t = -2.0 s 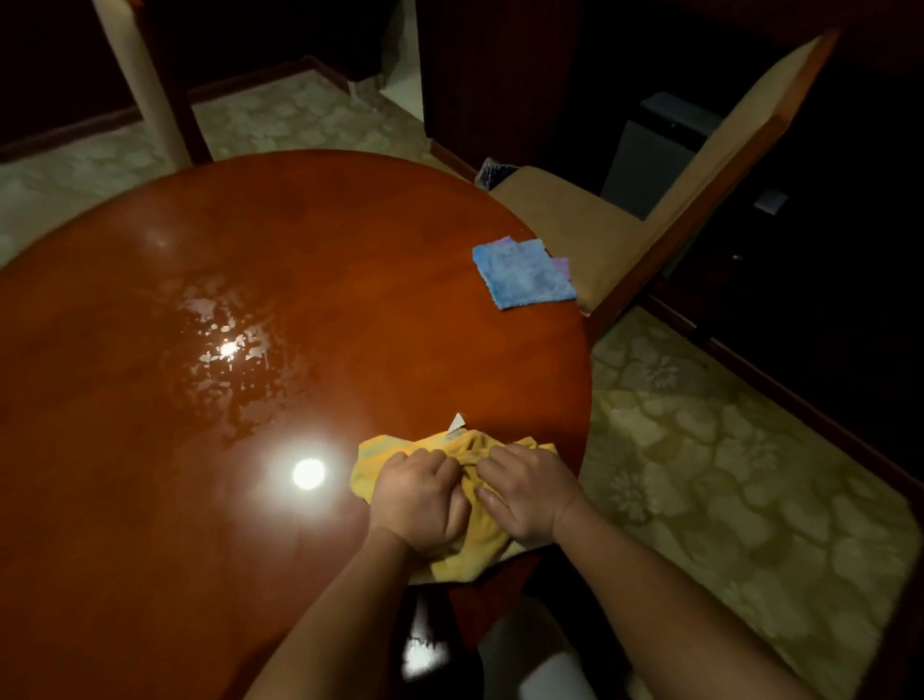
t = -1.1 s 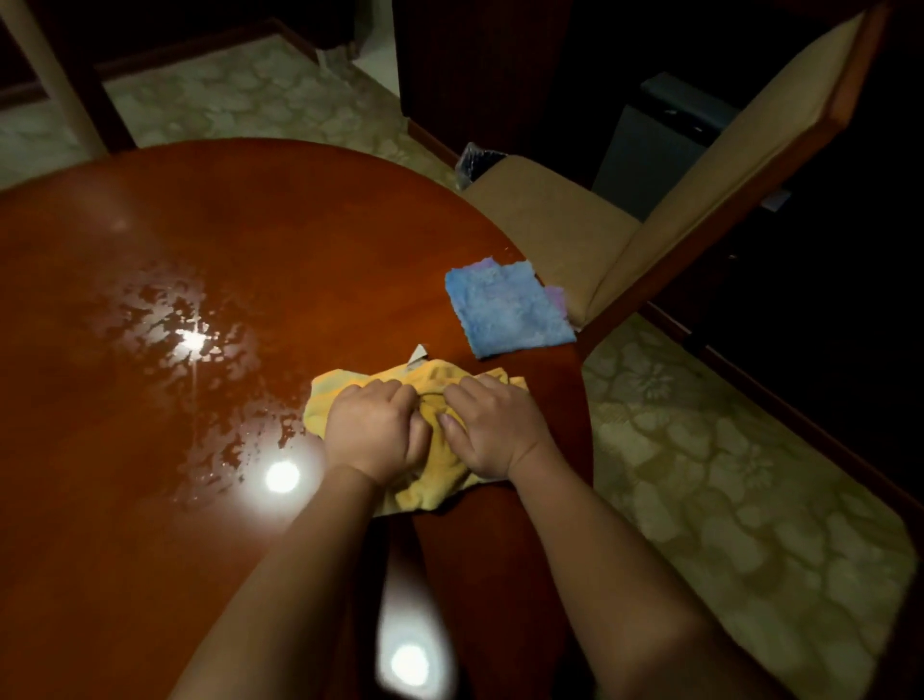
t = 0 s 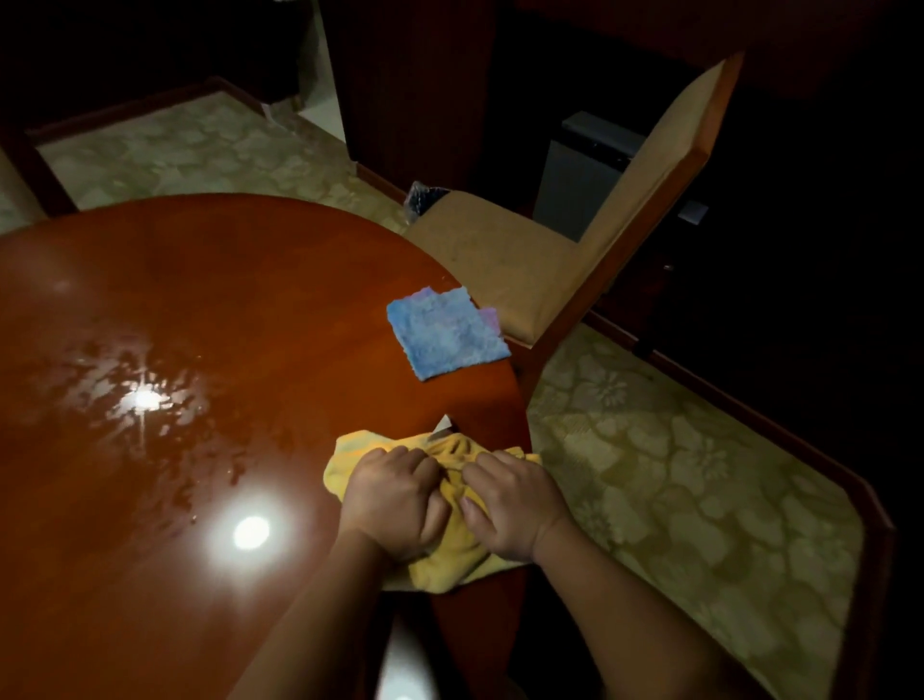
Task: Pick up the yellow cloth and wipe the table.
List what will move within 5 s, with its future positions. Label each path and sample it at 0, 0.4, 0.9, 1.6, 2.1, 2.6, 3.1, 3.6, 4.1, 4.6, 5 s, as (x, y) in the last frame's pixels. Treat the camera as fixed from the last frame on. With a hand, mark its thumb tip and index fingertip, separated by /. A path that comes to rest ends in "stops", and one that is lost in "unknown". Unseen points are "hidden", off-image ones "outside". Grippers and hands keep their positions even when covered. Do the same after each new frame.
yellow cloth: (437, 505) (442, 450) (432, 575) (441, 468) (440, 539) (434, 577) (440, 459) (429, 581) outside outside (236, 563)
left hand: (441, 492)/(423, 497) (442, 436)/(426, 443) (436, 563)/(413, 576) (443, 452)/(427, 457) (434, 525)/(413, 540) (438, 563)/(418, 566) (443, 442)/(426, 449) (431, 572)/(408, 585) outside outside (224, 553)/(212, 574)
right hand: (457, 494)/(469, 482) (461, 435)/(470, 426) (453, 561)/(470, 543) (460, 450)/(468, 439) (458, 522)/(475, 513) (453, 562)/(463, 539) (458, 444)/(467, 432) (452, 566)/(469, 556) outside (300, 688)/(323, 654) (243, 534)/(263, 510)

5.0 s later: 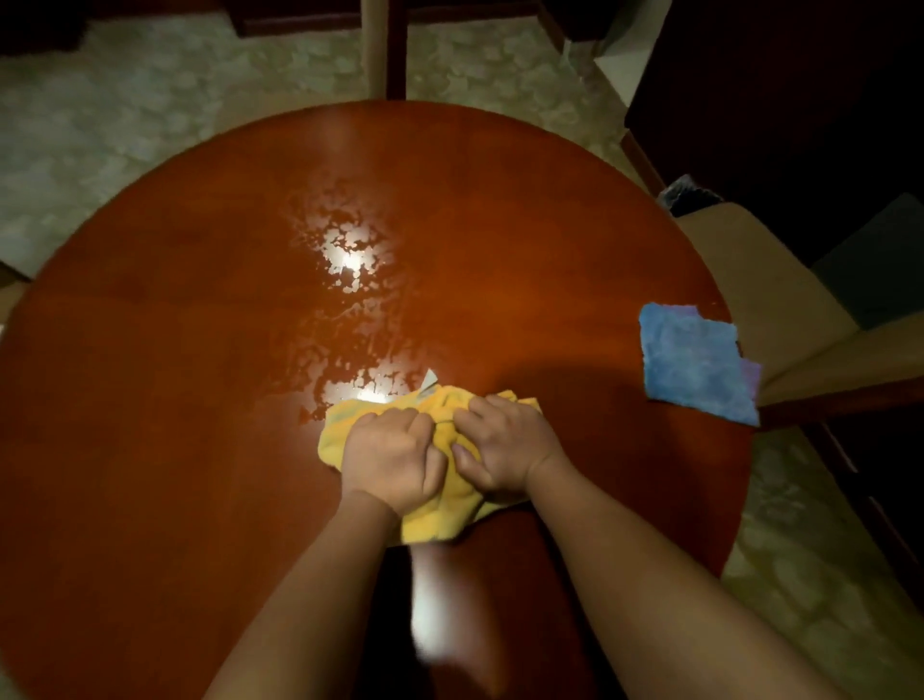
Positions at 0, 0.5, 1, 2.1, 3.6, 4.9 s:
yellow cloth: (435, 459) (382, 595) (242, 673) (155, 602) outside outside
left hand: (432, 447)/(415, 455) (373, 592)/(357, 603) (222, 676)/(214, 690) (130, 597)/(124, 616) outside outside
right hand: (451, 441)/(465, 428) (392, 567)/(406, 542) (246, 641)/(263, 601) (148, 584)/(186, 536) outside/(341, 676) outside/(344, 694)

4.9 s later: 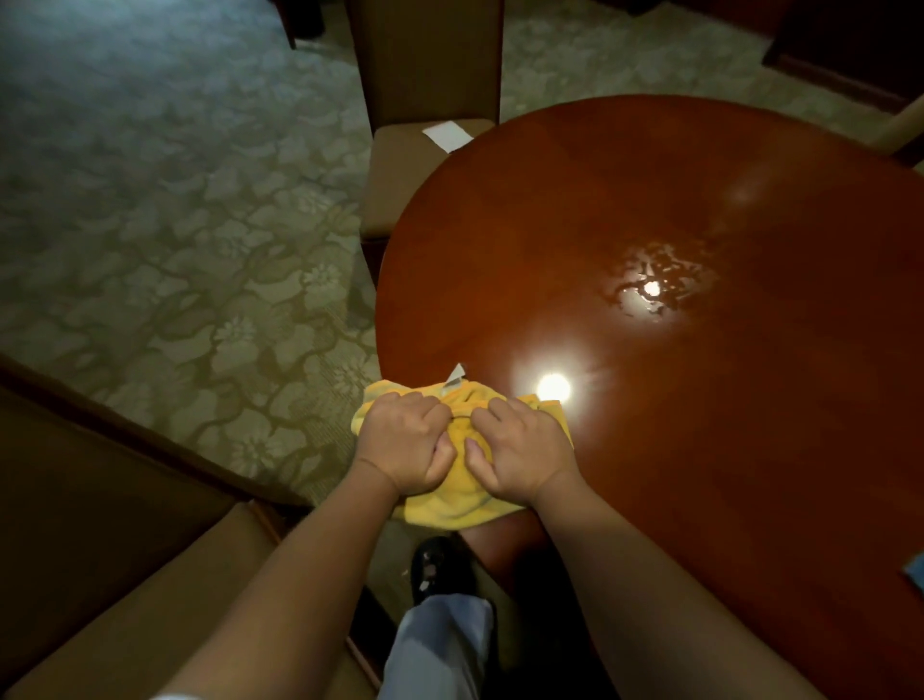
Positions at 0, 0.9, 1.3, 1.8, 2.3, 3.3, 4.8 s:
yellow cloth: (461, 452) (408, 300) (432, 419) (426, 364) (427, 243) (472, 355) (498, 194)
left hand: (447, 436)/(431, 439) (403, 282)/(387, 296) (426, 403)/(411, 416) (415, 346)/(406, 355) (420, 229)/(409, 238) (470, 343)/(453, 351) (497, 174)/(485, 188)
right hand: (467, 436)/(484, 432) (420, 284)/(439, 290) (447, 403)/(468, 404) (438, 341)/(451, 345) (438, 227)/(452, 237) (500, 336)/(510, 347) (518, 175)/(529, 190)

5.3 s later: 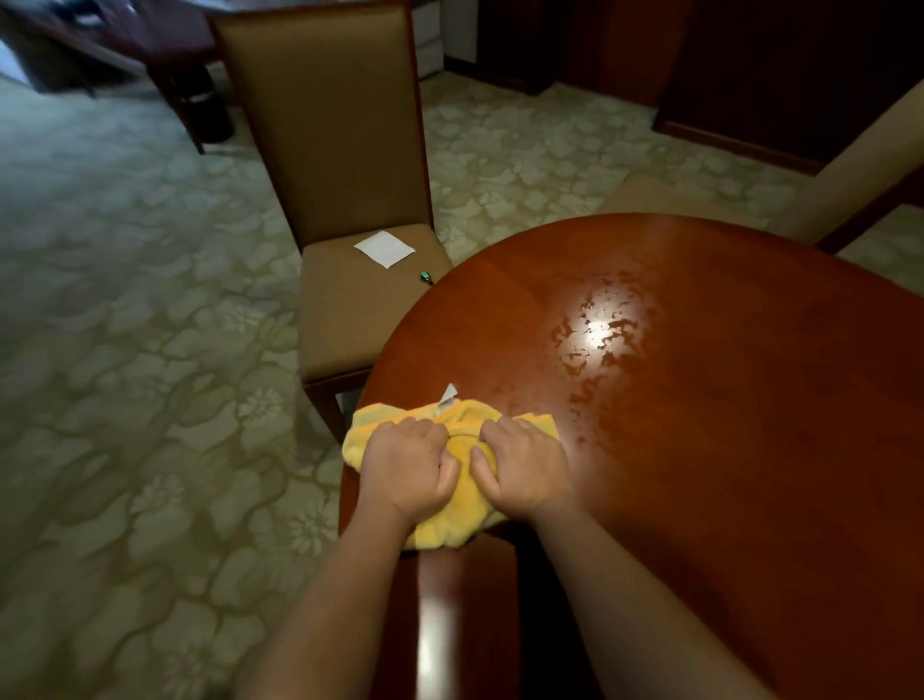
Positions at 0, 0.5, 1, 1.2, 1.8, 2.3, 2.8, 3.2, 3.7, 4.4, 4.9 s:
yellow cloth: (452, 471) (434, 501) (448, 371) (461, 338) (480, 297) (443, 377) (427, 438) (460, 333) (506, 274) (450, 366) (451, 377)
left hand: (445, 454)/(430, 466) (423, 483)/(415, 491) (442, 352)/(433, 361) (459, 317)/(447, 325) (480, 275)/(466, 284) (441, 361)/(428, 370) (421, 419)/(413, 426) (461, 315)/(450, 323) (508, 256)/(498, 261) (452, 355)/(438, 359) (450, 360)/(439, 365)
right hand: (475, 449)/(490, 452) (457, 470)/(469, 470) (468, 357)/(480, 366) (480, 324)/(491, 336) (500, 282)/(510, 297) (462, 358)/(481, 365) (449, 418)/(464, 427) (481, 319)/(493, 331) (524, 263)/(533, 277) (474, 357)/(487, 370) (471, 364)/(483, 373)

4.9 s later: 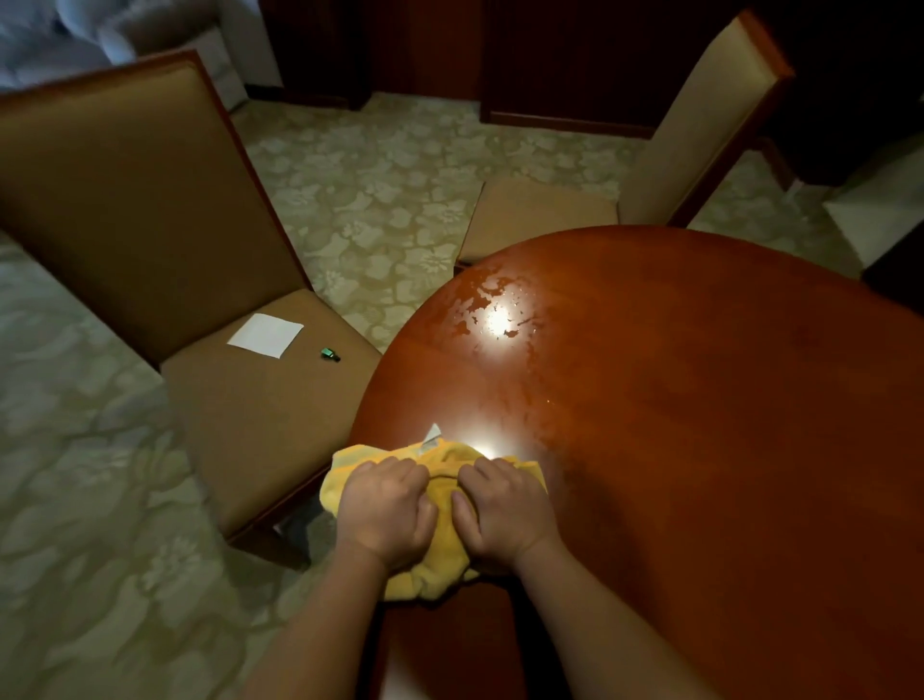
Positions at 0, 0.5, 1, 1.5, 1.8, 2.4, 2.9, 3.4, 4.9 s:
yellow cloth: (435, 517) (440, 378) (441, 369) (520, 583) (566, 616) (582, 421) (584, 421) (667, 633) (683, 457)
left hand: (427, 497)/(413, 505) (435, 355)/(422, 366) (439, 350)/(424, 361) (521, 571)/(501, 577) (569, 597)/(546, 599) (584, 398)/(565, 406) (586, 403)/(565, 411) (667, 615)/(644, 618) (687, 440)/(658, 444)
right hand: (452, 493)/(466, 493) (456, 356)/(467, 362) (457, 347)/(473, 358) (548, 564)/(568, 572) (594, 595)/(609, 598) (607, 406)/(613, 413) (611, 409)/(621, 420) (710, 617)/(720, 634) (720, 451)/(727, 470)

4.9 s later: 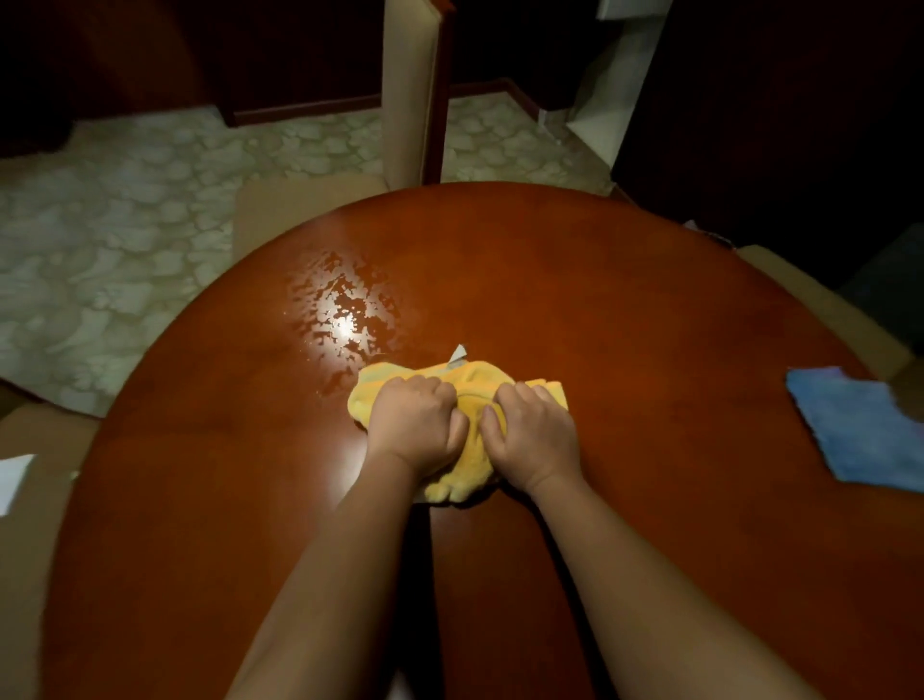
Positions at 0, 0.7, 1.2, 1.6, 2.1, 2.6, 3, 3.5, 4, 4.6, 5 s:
yellow cloth: (459, 427) (488, 571) (473, 436) (468, 421) (407, 594) (386, 468) (380, 388) (439, 498) (589, 636) (558, 448) (535, 349)
left hand: (454, 410)/(434, 426) (476, 556)/(460, 557) (465, 413)/(451, 421) (461, 397)/(444, 412) (395, 580)/(380, 594) (377, 447)/(362, 460) (373, 362)/(360, 378) (435, 480)/(419, 499) (596, 625)/(571, 634) (554, 429)/(537, 441) (533, 325)/(515, 338)
right hand: (486, 406)/(504, 419) (500, 550)/(515, 548) (488, 416)/(499, 423) (487, 398)/(500, 410) (424, 571)/(451, 570) (403, 439)/(421, 439) (400, 356)/(416, 364) (464, 471)/(483, 474) (619, 602)/(633, 597) (581, 422)/(589, 426) (562, 322)/(568, 332)

